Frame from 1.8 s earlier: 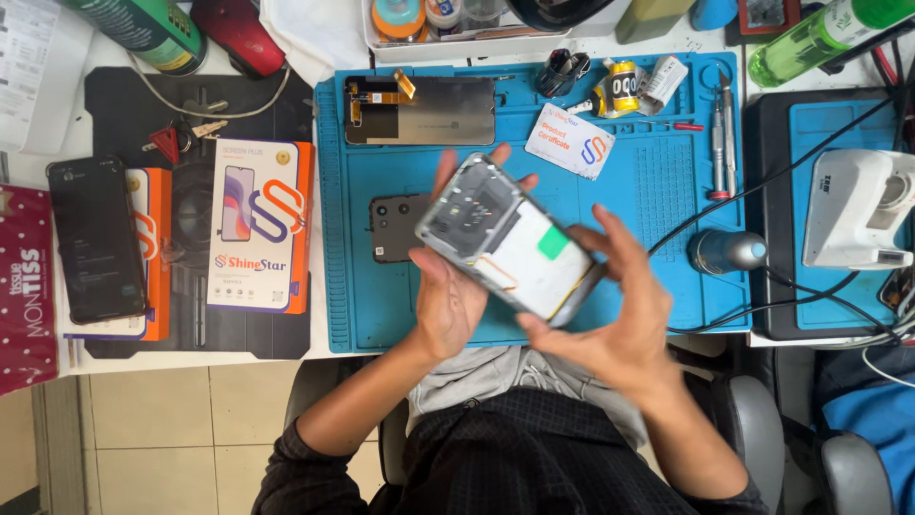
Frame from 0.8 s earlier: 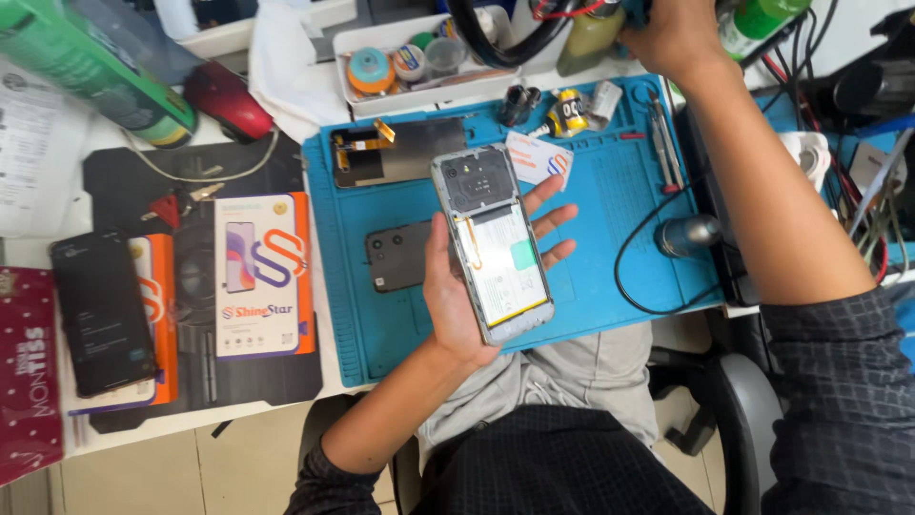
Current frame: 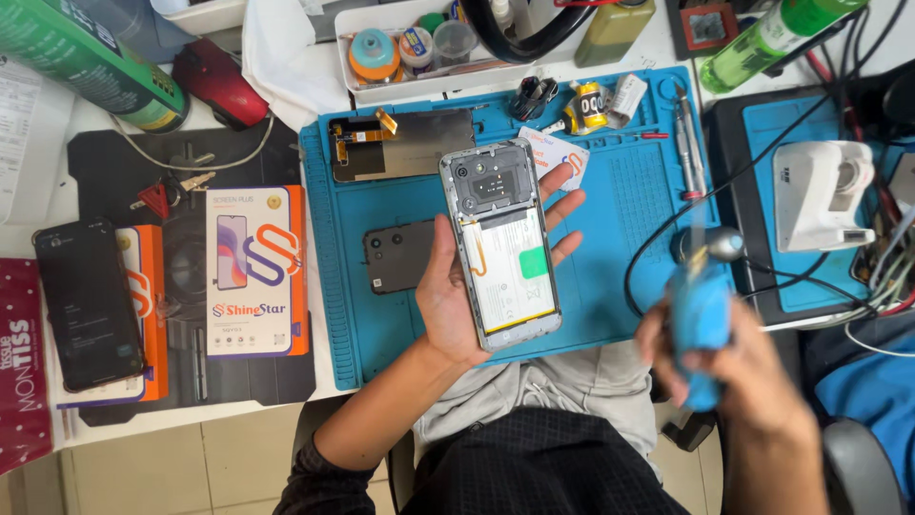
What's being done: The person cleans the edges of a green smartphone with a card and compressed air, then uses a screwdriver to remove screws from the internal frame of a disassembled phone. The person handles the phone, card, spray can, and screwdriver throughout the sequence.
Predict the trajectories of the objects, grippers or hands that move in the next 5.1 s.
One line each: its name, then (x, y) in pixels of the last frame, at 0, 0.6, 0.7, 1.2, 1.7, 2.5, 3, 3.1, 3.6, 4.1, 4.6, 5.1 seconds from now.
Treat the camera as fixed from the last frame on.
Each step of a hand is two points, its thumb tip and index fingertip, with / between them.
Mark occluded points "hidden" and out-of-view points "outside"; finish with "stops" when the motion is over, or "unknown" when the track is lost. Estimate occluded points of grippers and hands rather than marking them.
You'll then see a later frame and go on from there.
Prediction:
opened smartphone with exposed battery: (500, 245) (460, 214) (464, 216) (478, 220) (477, 225) (454, 226) (463, 223) (465, 223) (470, 222) (489, 220) (473, 211) (500, 223)
blue electric tool with thin metal shaft: (699, 322) (580, 367) (582, 370) (591, 362) (596, 355) (592, 371) (595, 370) (595, 370) (596, 369) (595, 367) (598, 369) (609, 364)
left hand: (429, 209)/(525, 154) (391, 232)/(465, 144) (395, 234)/(472, 146) (405, 220)/(497, 150) (395, 219)/(495, 150) (377, 253)/(491, 180) (385, 242)/(497, 176) (387, 241)/(498, 175) (393, 227)/(509, 175) (414, 204)/(530, 177) (403, 208)/(521, 169) (527, 272)/(527, 185)
right hand: (694, 344)/(657, 297) (568, 389)/(574, 336) (567, 390)/(578, 336) (572, 383)/(588, 328) (580, 373)/(595, 322) (576, 390)/(598, 324) (577, 390)/(601, 325) (578, 390)/(600, 325) (579, 388)/(603, 323) (578, 383)/(605, 321) (579, 386)/(609, 323) (586, 373)/(614, 320)

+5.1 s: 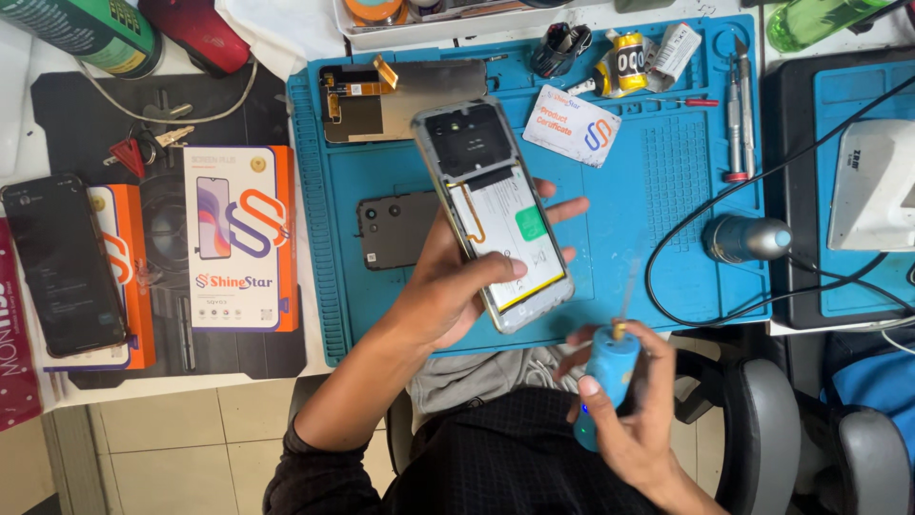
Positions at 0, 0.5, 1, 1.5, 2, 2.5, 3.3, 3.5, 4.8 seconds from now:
opened smartphone with exposed battery: (493, 215) (536, 185) (455, 160) (473, 177) (488, 180) (497, 181) (494, 187) (489, 190) (490, 202)
blue electric tool with thin metal shaft: (606, 378) (620, 304) (581, 363) (577, 366) (582, 361) (582, 350) (575, 346) (573, 351) (582, 352)
left hand: (520, 273)/(528, 169) (579, 288)/(578, 187) (544, 247)/(525, 167) (557, 264)/(547, 190) (559, 271)/(560, 199) (560, 268)/(564, 204) (557, 269)/(559, 204) (557, 270)/(560, 207) (563, 276)/(566, 219)
right hand: (581, 377)/(620, 320) (574, 291)/(639, 251) (553, 367)/(592, 303) (550, 378)/(593, 309) (555, 373)/(600, 301) (555, 360)/(602, 293) (547, 355)/(594, 287) (544, 357)/(593, 292) (551, 353)/(601, 291)

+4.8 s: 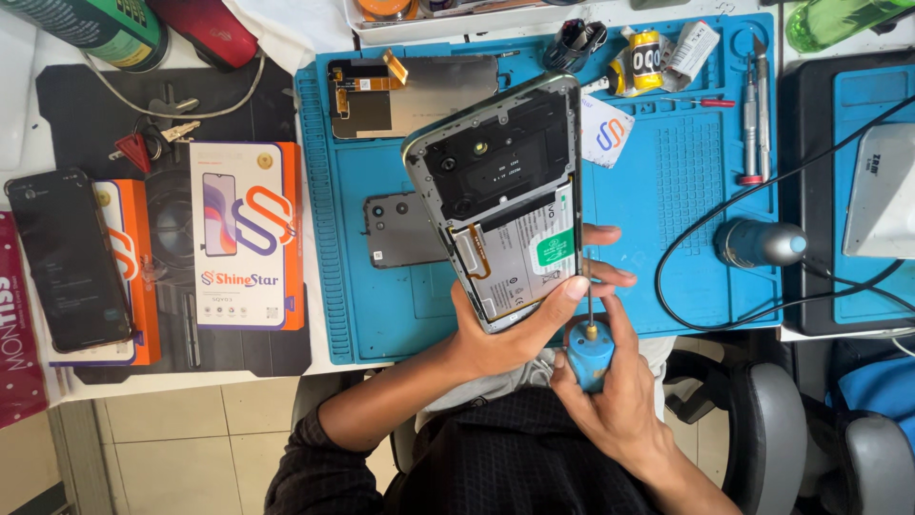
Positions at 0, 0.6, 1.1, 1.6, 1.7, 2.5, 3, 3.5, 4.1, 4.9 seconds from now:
opened smartphone with exposed battery: (503, 203) (509, 203) (515, 206) (518, 210) (518, 209) (531, 210) (548, 206) (567, 204) (542, 199) (513, 242)
blue electric tool with thin metal shaft: (590, 355) (586, 352) (586, 345) (589, 339) (589, 339) (598, 329) (608, 316) (619, 300) (656, 299) (602, 341)
left hand: (576, 279)/(580, 222) (577, 275)/(587, 222) (579, 278)/(585, 219) (579, 282)/(586, 220) (579, 283)/(584, 218) (586, 286)/(596, 232) (588, 286)/(595, 250) (594, 288)/(609, 247) (583, 294)/(592, 239) (558, 245)/(557, 204)
right hand: (559, 355)/(611, 294) (558, 356)/(608, 288) (558, 349)/(606, 286) (555, 345)/(606, 281) (554, 344)/(608, 277) (562, 337)/(619, 260) (571, 327)/(635, 242) (579, 307)/(653, 222) (600, 294)/(674, 211) (571, 348)/(622, 261)

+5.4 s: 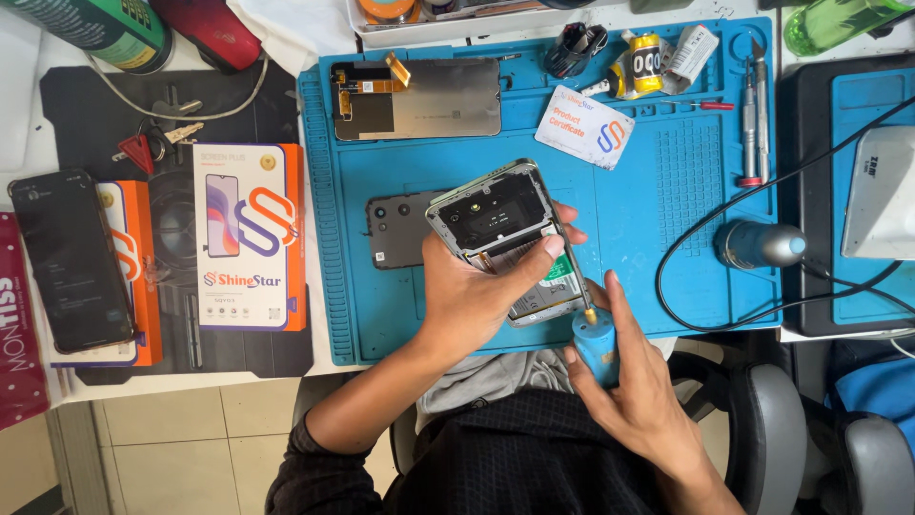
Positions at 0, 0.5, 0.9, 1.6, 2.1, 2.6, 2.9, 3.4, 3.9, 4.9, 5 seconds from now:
blue electric tool with thin metal shaft: (596, 346) (594, 338) (595, 335) (593, 331) (589, 329) (587, 337) (578, 335) (582, 324) (574, 333) (576, 323) (574, 320)
left hand: (555, 243)/(551, 201) (554, 241)/(557, 215) (555, 239)/(557, 210) (552, 242)/(550, 205) (553, 243)/(556, 212) (543, 234)/(549, 200) (535, 232)/(538, 204) (547, 237)/(551, 213) (536, 230)/(537, 202) stops
right hand: (569, 357)/(616, 275) (565, 345)/(612, 265) (568, 344)/(609, 265) (567, 338)/(610, 258) (562, 333)/(608, 257) (562, 340)/(599, 277) (553, 337)/(591, 276) (556, 325)/(601, 265) (552, 336)/(589, 276) (553, 321)/(592, 260) (552, 320)/(590, 258)

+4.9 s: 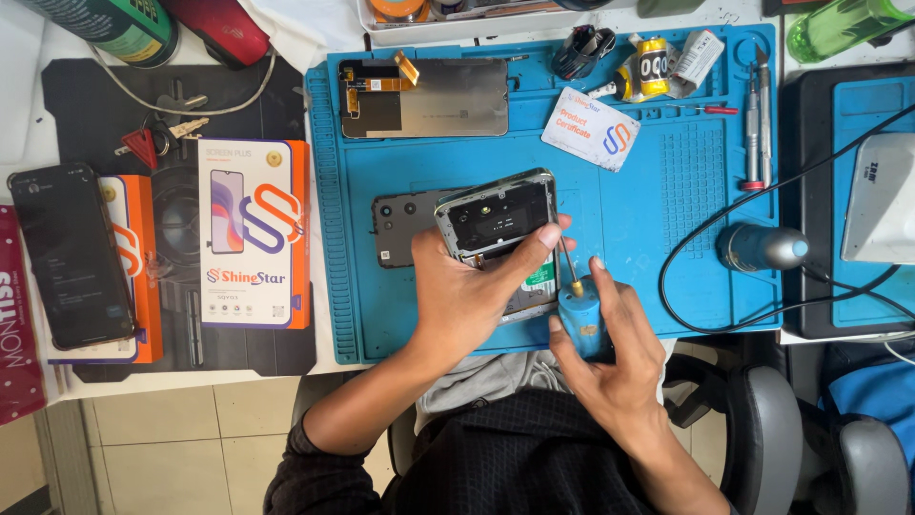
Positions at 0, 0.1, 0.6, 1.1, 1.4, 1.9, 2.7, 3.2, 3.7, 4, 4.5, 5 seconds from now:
opened smartphone with exposed battery: (503, 243) (501, 241) (500, 241) (504, 244) (503, 246) (511, 250) (520, 261) (522, 260) (527, 262) (526, 263) (520, 257) (520, 255)
blue electric tool with thin metal shaft: (582, 320) (579, 318) (574, 331) (577, 318) (579, 315) (595, 304) (612, 297) (607, 306) (596, 311) (593, 314) (590, 316) (579, 327)
left hand: (551, 233)/(552, 208) (548, 230)/(550, 207) (545, 229)/(547, 205) (551, 232)/(552, 211) (550, 234)/(554, 216) (544, 234)/(557, 217) (546, 241)/(564, 220) (547, 241)/(565, 224) (552, 241)/(561, 235) (552, 239)/(561, 233) (546, 235)/(559, 225) (544, 236)/(551, 224)
right hand: (558, 319)/(599, 258) (556, 317)/(597, 256) (550, 332)/(591, 272) (553, 317)/(596, 256) (554, 315)/(598, 251) (570, 310)/(612, 240) (587, 300)/(632, 235) (584, 311)/(626, 247) (571, 319)/(613, 250) (569, 321)/(611, 251) (562, 327)/(600, 252) (549, 337)/(585, 262)

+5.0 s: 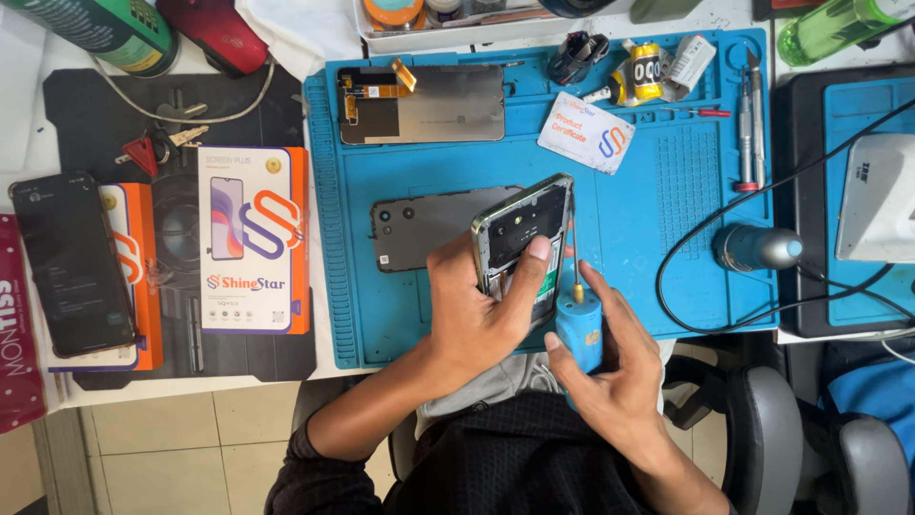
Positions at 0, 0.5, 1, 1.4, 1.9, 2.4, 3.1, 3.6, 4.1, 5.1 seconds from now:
opened smartphone with exposed battery: (520, 257) (520, 260) (521, 262) (523, 262) (519, 270) (519, 262) (523, 265) (518, 261) (520, 264) (467, 297)
blue electric tool with thin metal shaft: (579, 329) (588, 326) (595, 314) (602, 305) (644, 302) (610, 320) (599, 310) (605, 316) (603, 312) (645, 314)
left hand: (543, 239)/(550, 226) (547, 242)/(559, 234) (547, 243)/(558, 234) (537, 237)/(559, 229) (535, 245)/(560, 226) (540, 240)/(553, 228) (536, 242)/(560, 230) (533, 238)/(552, 227) (537, 239)/(554, 232) (501, 274)/(512, 204)
right hand: (550, 339)/(584, 265) (558, 334)/(587, 264) (567, 321)/(597, 248) (579, 316)/(612, 243) (610, 305)/(649, 238) (585, 323)/(612, 255) (575, 314)/(605, 246) (577, 322)/(606, 253) (576, 319)/(607, 250) (619, 330)/(631, 256)

